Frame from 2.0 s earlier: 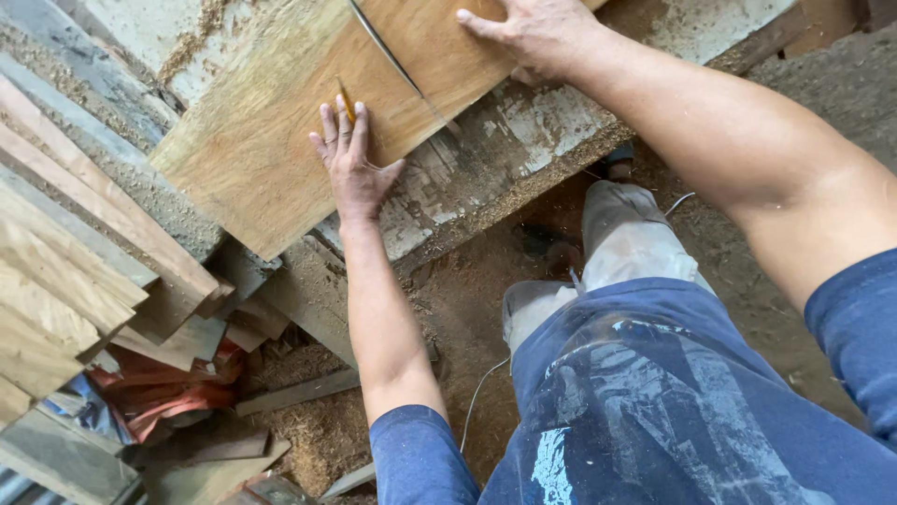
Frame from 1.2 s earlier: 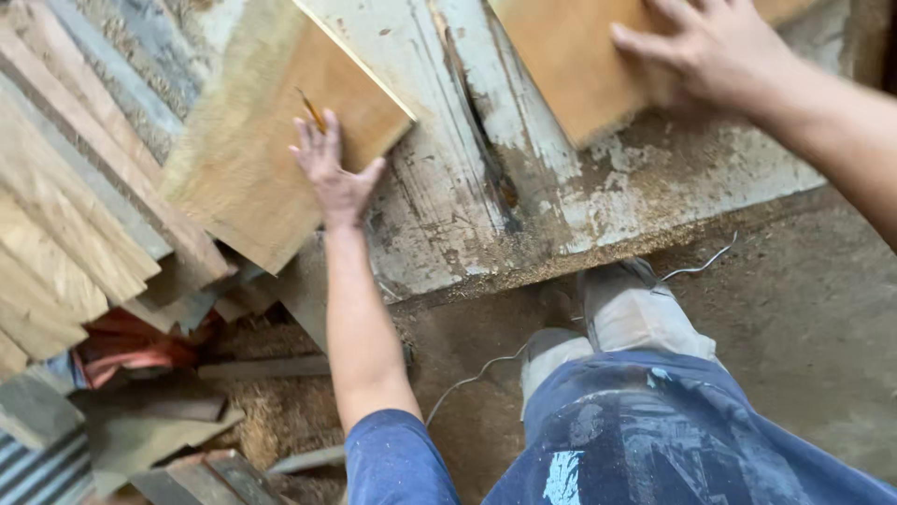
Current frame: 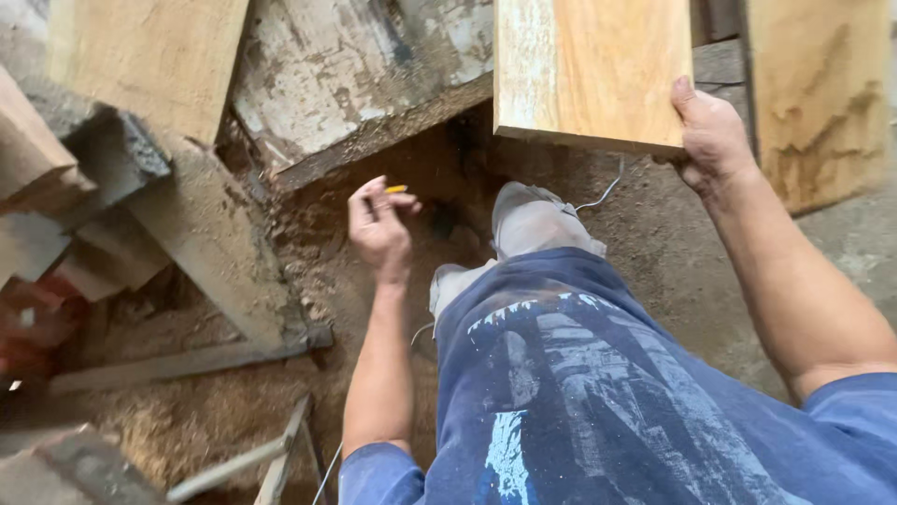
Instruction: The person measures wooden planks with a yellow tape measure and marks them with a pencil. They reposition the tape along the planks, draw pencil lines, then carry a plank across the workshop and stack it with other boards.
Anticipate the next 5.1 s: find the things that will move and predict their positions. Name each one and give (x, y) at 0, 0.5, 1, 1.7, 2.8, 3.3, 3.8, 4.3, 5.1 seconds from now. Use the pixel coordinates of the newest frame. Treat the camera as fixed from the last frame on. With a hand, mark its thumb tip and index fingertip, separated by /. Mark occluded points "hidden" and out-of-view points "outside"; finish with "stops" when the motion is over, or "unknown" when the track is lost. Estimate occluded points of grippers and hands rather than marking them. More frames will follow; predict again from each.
wide orange-brown plank: (593, 70) (681, 57) (721, 110) (522, 152) (491, 129) (486, 117) (483, 104) (481, 97) (462, 77)
yellow pencil: (394, 189) (429, 294) (542, 256) hidden hidden hidden hidden (412, 198) (397, 155)
left hand: (378, 189)/(385, 179) (431, 279)/(437, 262) (619, 227)/(561, 204) (469, 189)/(469, 198) (452, 204)/(459, 208) (450, 195)/(454, 199) (446, 186)/(451, 193) (459, 193)/(424, 176) (441, 180)/(411, 138)
right hand: (685, 85)/(653, 105) (680, 160)/(630, 170) (775, 204)/(736, 228) (608, 176)/(588, 181) (547, 213)/(541, 148) (545, 201)/(536, 136) (543, 193)/(531, 128) (539, 184)/(528, 115) (524, 150)/(511, 73)

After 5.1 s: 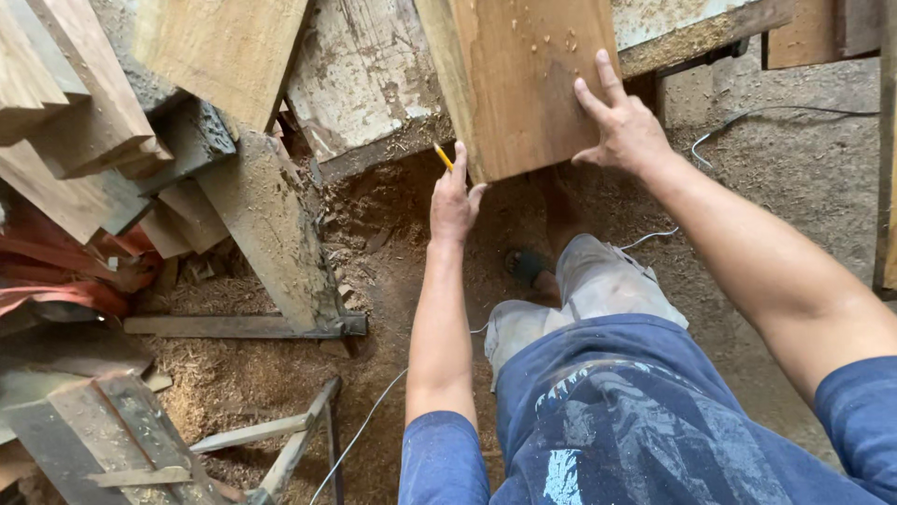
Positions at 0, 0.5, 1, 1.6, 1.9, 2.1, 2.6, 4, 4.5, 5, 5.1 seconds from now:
wide orange-brown plank: (521, 81) (518, 68) (504, 40) (491, 12) outside outside outside outside outside (752, 47) (725, 75)
yellow pencil: (443, 157) (437, 134) (425, 110) (410, 76) (402, 47) (395, 36) (384, 8) hidden hidden hidden hidden
narrow wood strip: hidden hidden hidden hidden hidden hidden hidden hidden outside (379, 373) (404, 381)
left hand: (486, 188)/(459, 142) (480, 169)/(451, 121) (469, 144)/(438, 91) (452, 115)/(426, 54) (446, 92)/(420, 27) (441, 82)/(417, 17) (425, 60)/outside unknown
right hand: (581, 166)/(576, 81) (549, 147)/(527, 91) (530, 125)/(517, 57) (520, 86)/(503, 10) (523, 40)/outside (522, 38)/outside (504, 11)/outside outside (651, 105)/(651, 18) (694, 177)/(719, 123) (699, 203)/(702, 165)

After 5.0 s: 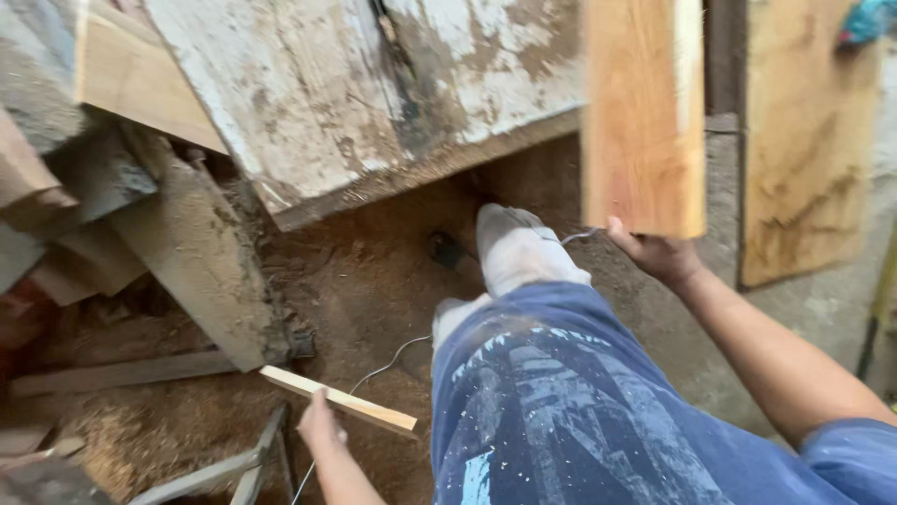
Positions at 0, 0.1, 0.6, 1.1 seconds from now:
wide orange-brown plank: (645, 115) (626, 135) (571, 99) (523, 74)
narrow wood strip: (339, 400) (364, 402) (112, 472) hidden
teal tape measure: (868, 20) (868, 20) (896, 8) outside
left hand: (321, 382)/(328, 388) (341, 386)/(350, 392) (227, 457)/(226, 453) (476, 339)/(481, 354)
right hand: (609, 223)/(626, 182) (614, 245)/(614, 213) (589, 188)/(565, 186) (829, 32)/outside

